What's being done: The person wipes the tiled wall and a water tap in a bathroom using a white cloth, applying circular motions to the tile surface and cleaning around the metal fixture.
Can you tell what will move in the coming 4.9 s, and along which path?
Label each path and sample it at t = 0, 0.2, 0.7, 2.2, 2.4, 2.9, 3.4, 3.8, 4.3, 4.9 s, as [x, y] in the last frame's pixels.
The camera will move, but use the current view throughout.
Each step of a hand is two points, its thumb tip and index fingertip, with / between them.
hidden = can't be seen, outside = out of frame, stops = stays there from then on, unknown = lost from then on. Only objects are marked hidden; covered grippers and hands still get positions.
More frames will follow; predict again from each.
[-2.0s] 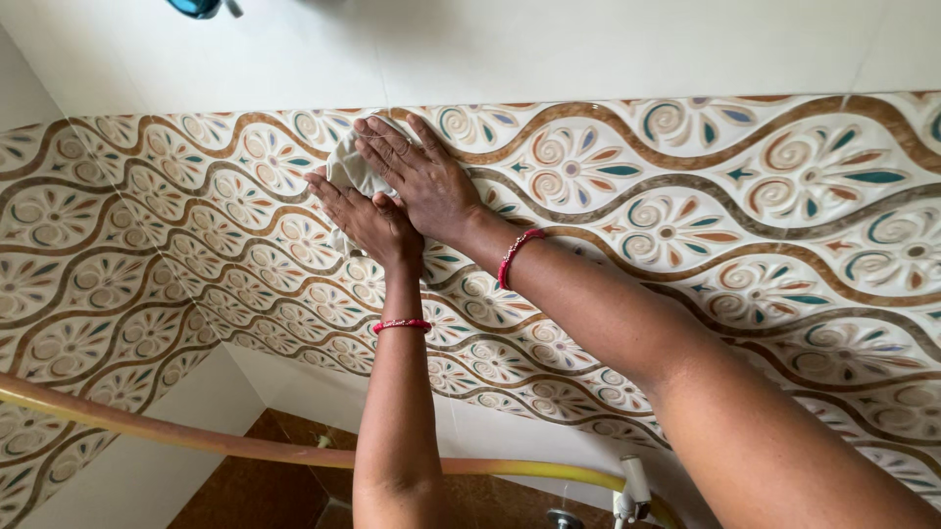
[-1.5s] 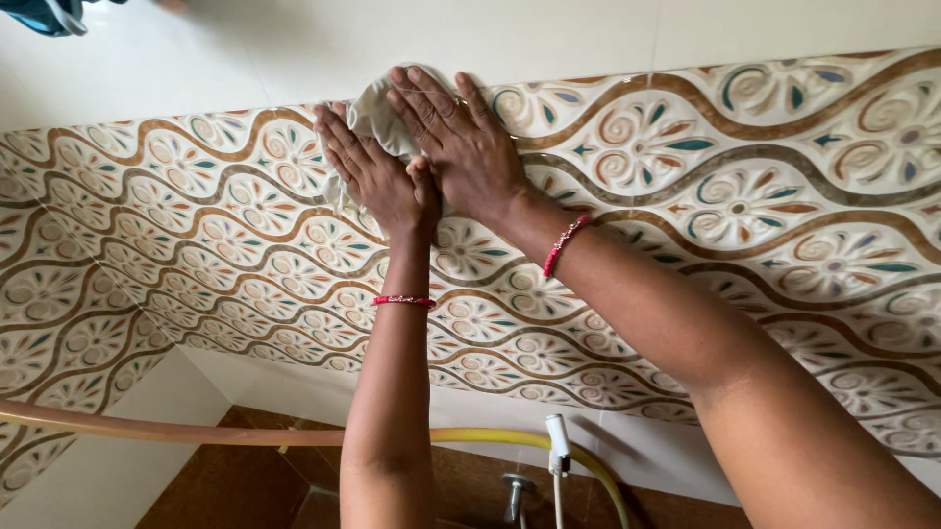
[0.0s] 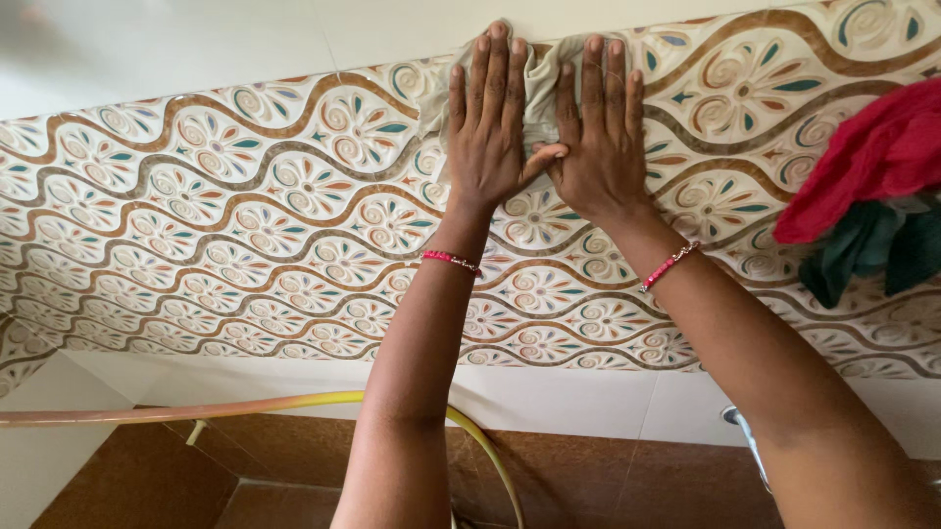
white cloth: [532, 88] [502, 91] [396, 81] [105, 96] [65, 116] [80, 188] [117, 262] [153, 302] [189, 333] [92, 214]
left hand: [572, 142]/[509, 45] [543, 144]/[484, 47] [445, 132]/[370, 35] [135, 112]/[46, 81] [99, 137]/[24, 118] [109, 217]/[53, 212] [149, 285]/[113, 290] [187, 316]/[159, 326] [230, 315]/[192, 315] [116, 231]/[76, 235]
right hand: [540, 132]/[564, 62] [512, 134]/[528, 64] [414, 122]/[419, 46] [145, 119]/[113, 55] [110, 141]/[76, 82] [118, 214]/[72, 172] [146, 289]/[112, 254] [172, 318]/[142, 290] [204, 343]/[175, 320] [131, 232]/[80, 189]

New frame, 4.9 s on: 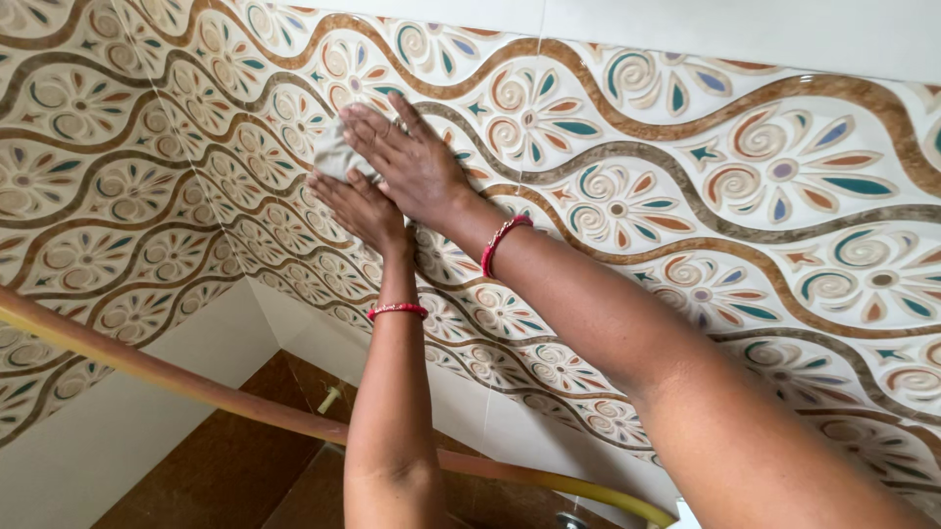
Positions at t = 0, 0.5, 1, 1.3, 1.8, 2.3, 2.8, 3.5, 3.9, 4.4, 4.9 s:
white cloth: [341, 154] [380, 24] [404, 127] [412, 199] [425, 263] [443, 306] [451, 244] [498, 4] outside [560, 155] [549, 266]
left hand: [353, 175]/[315, 172] [396, 63]/[335, 36] [419, 153]/[365, 142] [426, 219]/[381, 214] [439, 280]/[402, 281] [463, 316]/[429, 326] [464, 262]/[421, 265] [512, 36]/[427, 6] [568, 26]/outside [574, 186]/[499, 155] [564, 291]/[499, 269]
right hand: [372, 178]/[346, 126] [417, 79]/outside [446, 161]/[431, 107] [448, 223]/[432, 179] [453, 286]/[438, 246] [457, 321]/[446, 286] [480, 265]/[461, 223] [534, 76]/outside [592, 55]/outside [597, 199]/[609, 142] [579, 299]/[583, 262]

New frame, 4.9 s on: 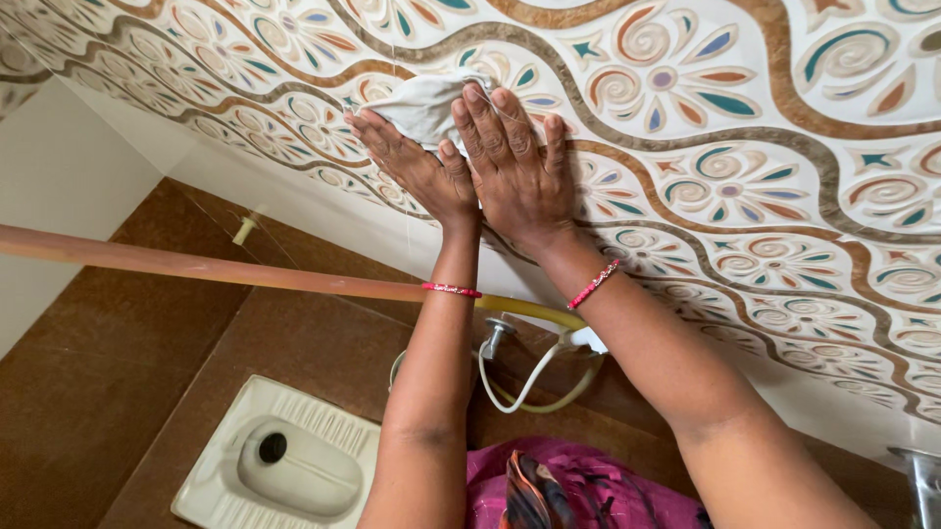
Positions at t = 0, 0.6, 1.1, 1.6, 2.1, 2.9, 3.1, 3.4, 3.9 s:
white cloth: [426, 109] [437, 175] [461, 142] outside outside [588, 64] [542, 113] [529, 178] [594, 236]
left hand: [446, 143]/[365, 114] [464, 187]/[404, 194] [486, 165]/[405, 161] outside outside [597, 86]/[494, 12] [551, 142]/[457, 94] [543, 191]/[462, 158] [566, 252]/[552, 240]
right hand: [466, 151]/[465, 104] [462, 206]/[457, 166] [500, 184]/[483, 132] [568, 42]/outside outside [611, 156]/[643, 88] [579, 185]/[592, 133] [574, 222]/[573, 184] [636, 268]/[643, 258]

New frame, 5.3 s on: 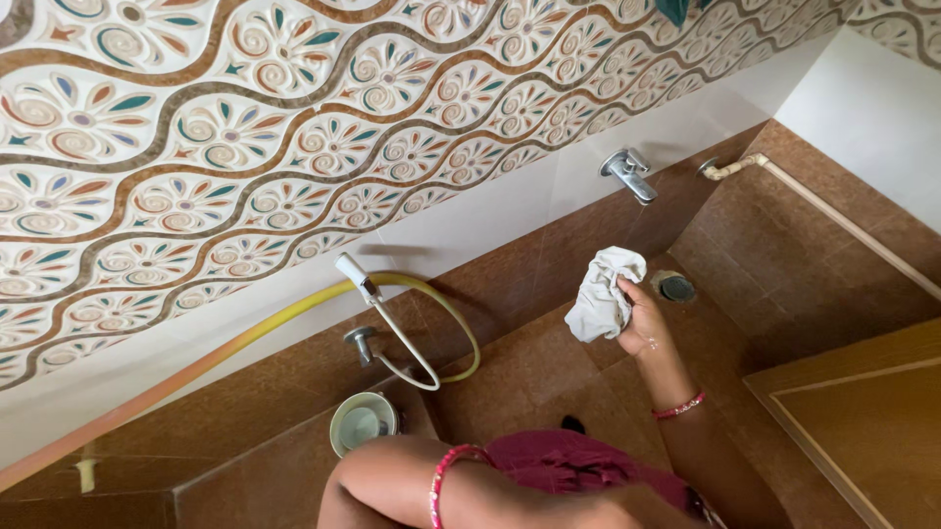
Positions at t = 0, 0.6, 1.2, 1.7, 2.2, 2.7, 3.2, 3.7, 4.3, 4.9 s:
white cloth: [603, 294] [609, 295] [639, 270] [637, 263] [627, 254] [621, 261] [617, 255] [617, 256] [615, 255] [631, 245]
chrome tap handle: [634, 162] [634, 162] [634, 162] [635, 189] [637, 193] [635, 193] stops
left hand: [624, 479]/[607, 490] [647, 467]/[643, 473] [607, 266]/[613, 268] [637, 207]/[649, 189] [647, 203]/[649, 189] [645, 202]/[643, 186] [644, 207]/[641, 184] [644, 204]/[641, 184] [659, 207]/[643, 206] [653, 211]/[639, 217]
right hand: [621, 279]/[609, 271] [626, 279]/[613, 275] [651, 261]/[653, 256] [643, 243]/[650, 234] [627, 238]/[629, 231] [629, 232]/[629, 231] [623, 235]/[622, 232] [624, 239]/[624, 238] [623, 234]/[625, 237] [643, 232]/[640, 224]

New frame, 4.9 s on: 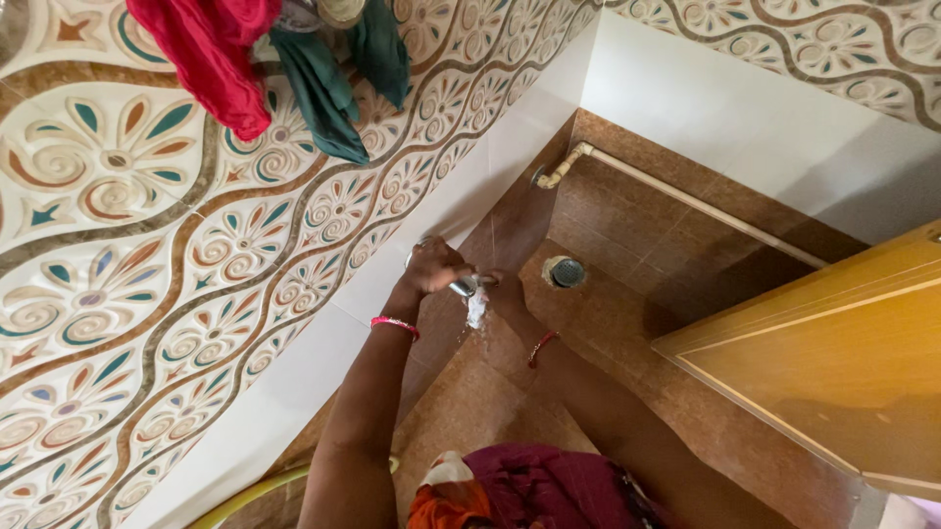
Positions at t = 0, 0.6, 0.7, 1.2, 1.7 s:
white cloth: [476, 303] [496, 221] [495, 223] [480, 234] [473, 236]
chrome tap handle: [437, 259] [405, 255] stops
left hand: [472, 271]/[466, 278] [485, 240]/[478, 217] [477, 228]/[470, 207] [465, 212]/[458, 190] [447, 235]/[454, 201]
right hand: [483, 284]/[478, 275] [519, 202]/[508, 204] [520, 188]/[516, 203] [477, 213]/[461, 229] [460, 259]/[456, 226]

